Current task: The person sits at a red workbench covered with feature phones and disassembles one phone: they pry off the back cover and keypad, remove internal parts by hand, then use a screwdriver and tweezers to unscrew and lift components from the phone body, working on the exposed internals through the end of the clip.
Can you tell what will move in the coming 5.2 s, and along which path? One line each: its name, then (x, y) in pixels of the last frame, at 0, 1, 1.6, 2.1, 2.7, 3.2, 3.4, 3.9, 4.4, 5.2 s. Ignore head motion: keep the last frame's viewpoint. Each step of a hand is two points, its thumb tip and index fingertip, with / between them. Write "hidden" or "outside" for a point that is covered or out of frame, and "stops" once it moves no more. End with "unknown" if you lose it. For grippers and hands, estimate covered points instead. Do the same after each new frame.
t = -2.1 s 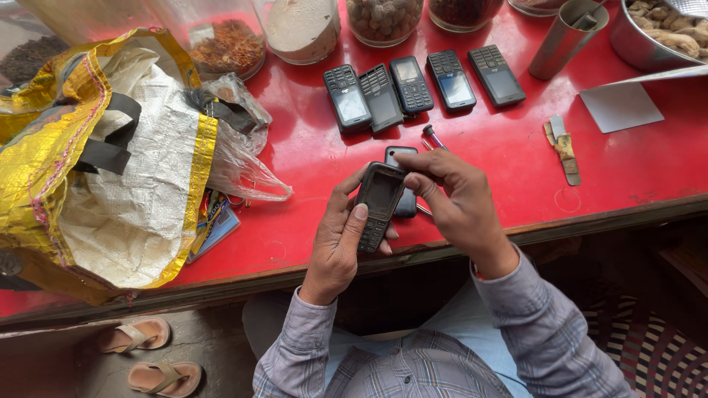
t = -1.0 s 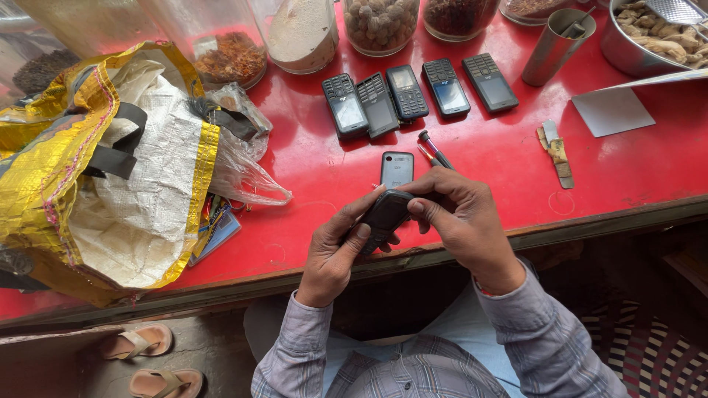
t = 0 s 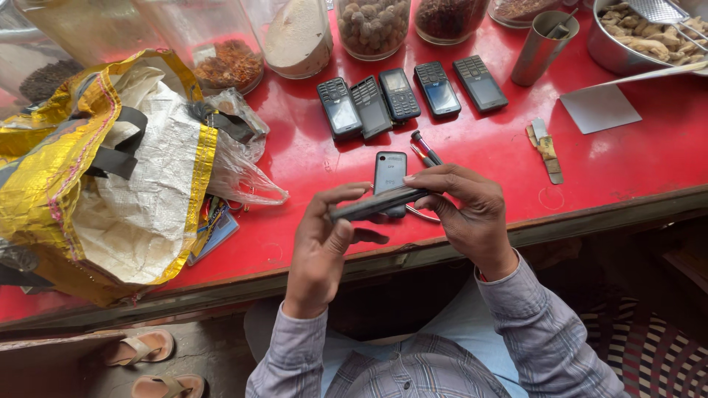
black keypad phone: (379, 203) (373, 205) (374, 203) (343, 207) (341, 206) (342, 206) (344, 205) (343, 204) (329, 198) (327, 199)
metal tweezers: (423, 214) (423, 214) (423, 214) (423, 214) (423, 214) (423, 214) (423, 214) (423, 214) (423, 214) (436, 190)
left hand: (347, 220)/(359, 192) (350, 212)/(353, 200) (342, 205)/(344, 192) (346, 212)/(321, 189) (340, 211)/(318, 187) (348, 214)/(316, 185) (351, 216)/(312, 174) (348, 215)/(309, 172) (335, 207)/(297, 175) (334, 206)/(292, 178)
right hand: (416, 199)/(410, 178) (396, 206)/(399, 189) (398, 210)/(405, 191) (376, 229)/(378, 203) (390, 211)/(383, 201) (392, 216)/(382, 205) (389, 217)/(379, 202) (381, 213)/(373, 202) (470, 167)/(466, 158) (445, 196)/(449, 188)

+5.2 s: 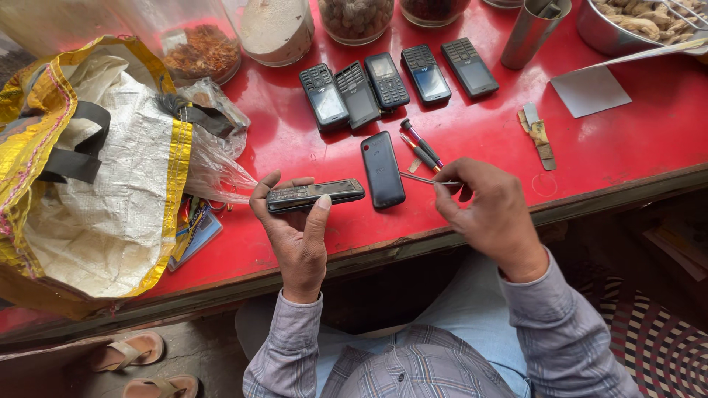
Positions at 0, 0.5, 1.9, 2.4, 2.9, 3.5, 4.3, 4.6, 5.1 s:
black keypad phone: (316, 196) (320, 196) (322, 195) (322, 195) (321, 194) (321, 195) (333, 197) (342, 201) (349, 202)
metal tweezers: (429, 181) (450, 205) (417, 209) (413, 214) (401, 224) (390, 236) (408, 207) (424, 222) (416, 224)
left hand: (324, 203)/(278, 174) (327, 201)/(282, 172) (332, 200)/(288, 180) (327, 201)/(289, 184) (329, 201)/(289, 184) (328, 203)/(290, 187) (333, 204)/(304, 188) (343, 209)/(321, 196) (341, 212)/(339, 197)
right hand: (439, 188)/(442, 179) (475, 209)/(488, 201) (391, 207)/(420, 197) (385, 207)/(408, 199) (374, 206)/(393, 200) (369, 212)/(386, 211) (377, 199)/(375, 182) (388, 189)/(384, 179) (382, 194)/(378, 180)

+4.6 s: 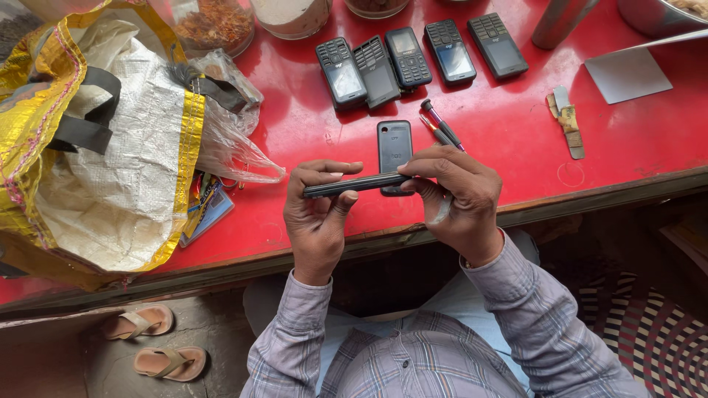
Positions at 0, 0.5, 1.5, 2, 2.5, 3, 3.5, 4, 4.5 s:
black keypad phone: (356, 185) (364, 186) (369, 175) (346, 173) (320, 162) (315, 153) (327, 155) (318, 156) (330, 162)
black phone back cover: (395, 156) (395, 156) (395, 156) (395, 156) (395, 156) (392, 151) (391, 153) (395, 165) (334, 162)
metal tweezers: (442, 210) (434, 212) (480, 114) (480, 127) (490, 144) stops
left hand: (357, 192)/(335, 179) (355, 196)/(354, 181) (340, 184)/(333, 173) (315, 185)/(305, 177) (283, 178)/(281, 183) (319, 178)/(285, 173) (334, 178)/(316, 146) (329, 179)/(307, 148) (301, 176)/(312, 151)
right hand: (405, 175)/(403, 164) (398, 180)/(396, 164) (467, 137)/(474, 120) (487, 132)/(491, 121) (451, 168)/(454, 157) (374, 171)/(410, 138) (391, 173)/(406, 136) (391, 159)/(406, 143) (346, 151)/(356, 143)

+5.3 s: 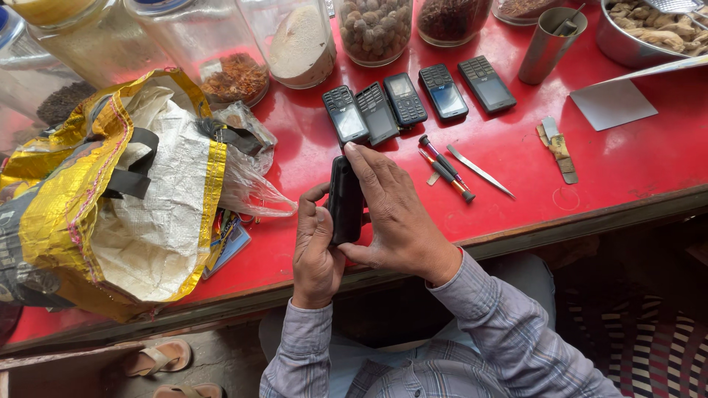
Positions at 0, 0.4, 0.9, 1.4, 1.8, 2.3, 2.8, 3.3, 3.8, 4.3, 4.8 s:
black keypad phone: (343, 201) (339, 209) (354, 212) (377, 209) (385, 214) (427, 182) (491, 80) (437, 89) stops
black phone back cover: (348, 201) (344, 209) (357, 211) (378, 212) (386, 218) (429, 184) hidden hidden hidden hidden hidden
dark keypad phone without back cover: (487, 84) (487, 84) (487, 84) (487, 84) (487, 84) (487, 84) (487, 84) (478, 75) (500, 83) (424, 185) (396, 196)
left hand: (320, 208)/(332, 186) (319, 207)/(336, 189) (350, 215)/(356, 189) (363, 225)/(357, 207) (354, 222)/(351, 205) (347, 218)/(338, 195) (357, 221)/(353, 203) (358, 220)/(356, 206) (358, 221)/(356, 207) (375, 230)/(354, 188) (363, 217)/(350, 186)
right hand: (342, 251)/(351, 146) (342, 259)/(345, 158) (368, 204)/(366, 166) (409, 196)/(406, 180) (423, 208)/(421, 192) (465, 197)/(466, 181) (499, 101)/(506, 89) (463, 106)/(458, 100) (501, 103)/(526, 75) (466, 172)/(447, 165) (433, 167)/(433, 175)

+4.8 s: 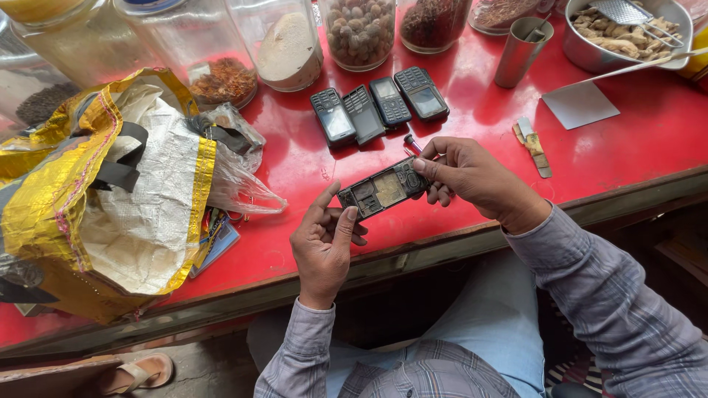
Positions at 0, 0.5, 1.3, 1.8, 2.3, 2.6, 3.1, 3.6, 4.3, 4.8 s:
dark keypad phone without back cover: (384, 188) (387, 189) (388, 186) (387, 172) (387, 169) (388, 170) (386, 167) (388, 187) (398, 205) (396, 204)
left hand: (352, 211)/(339, 182) (353, 214)/(340, 183) (378, 232)/(351, 186) (393, 242)/(360, 191) (395, 242)/(362, 191) (397, 244)/(365, 192) (395, 238)/(364, 191) (387, 233)/(357, 195) (386, 243)/(361, 206) (385, 243)/(361, 206)
right hand: (418, 163)/(419, 170) (423, 173)/(420, 173) (437, 196)/(434, 173) (448, 188)/(444, 165) (453, 187)/(451, 169) (454, 189)/(454, 170) (450, 188)/(449, 169) (493, 163)/(498, 151) (418, 163)/(427, 153) (427, 157)/(434, 145)

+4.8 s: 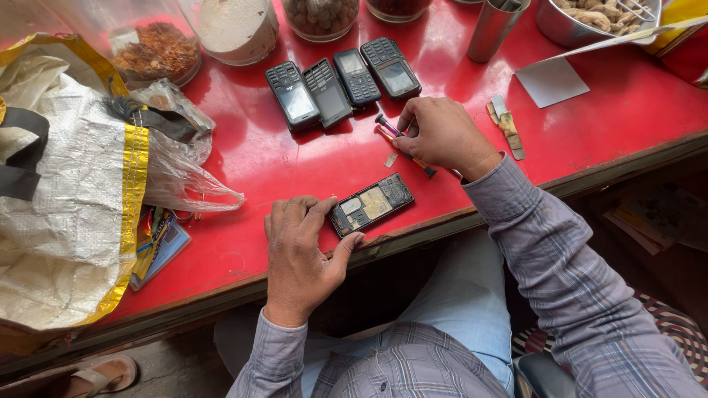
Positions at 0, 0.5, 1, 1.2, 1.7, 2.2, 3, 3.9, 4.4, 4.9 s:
purple and black screwdriver: (392, 129) (415, 131) (351, 172) (348, 174) (337, 184) (331, 188) (338, 181) (328, 182) (367, 174) (346, 179)
right hand: (400, 141)/(406, 128) (413, 140)/(414, 132) (350, 187)/(366, 140) (350, 190)/(362, 147) (342, 201)/(347, 164) (335, 201)/(337, 170) (340, 197)/(355, 165) (334, 198)/(353, 166) (366, 171)/(405, 158) (351, 188)/(375, 161)

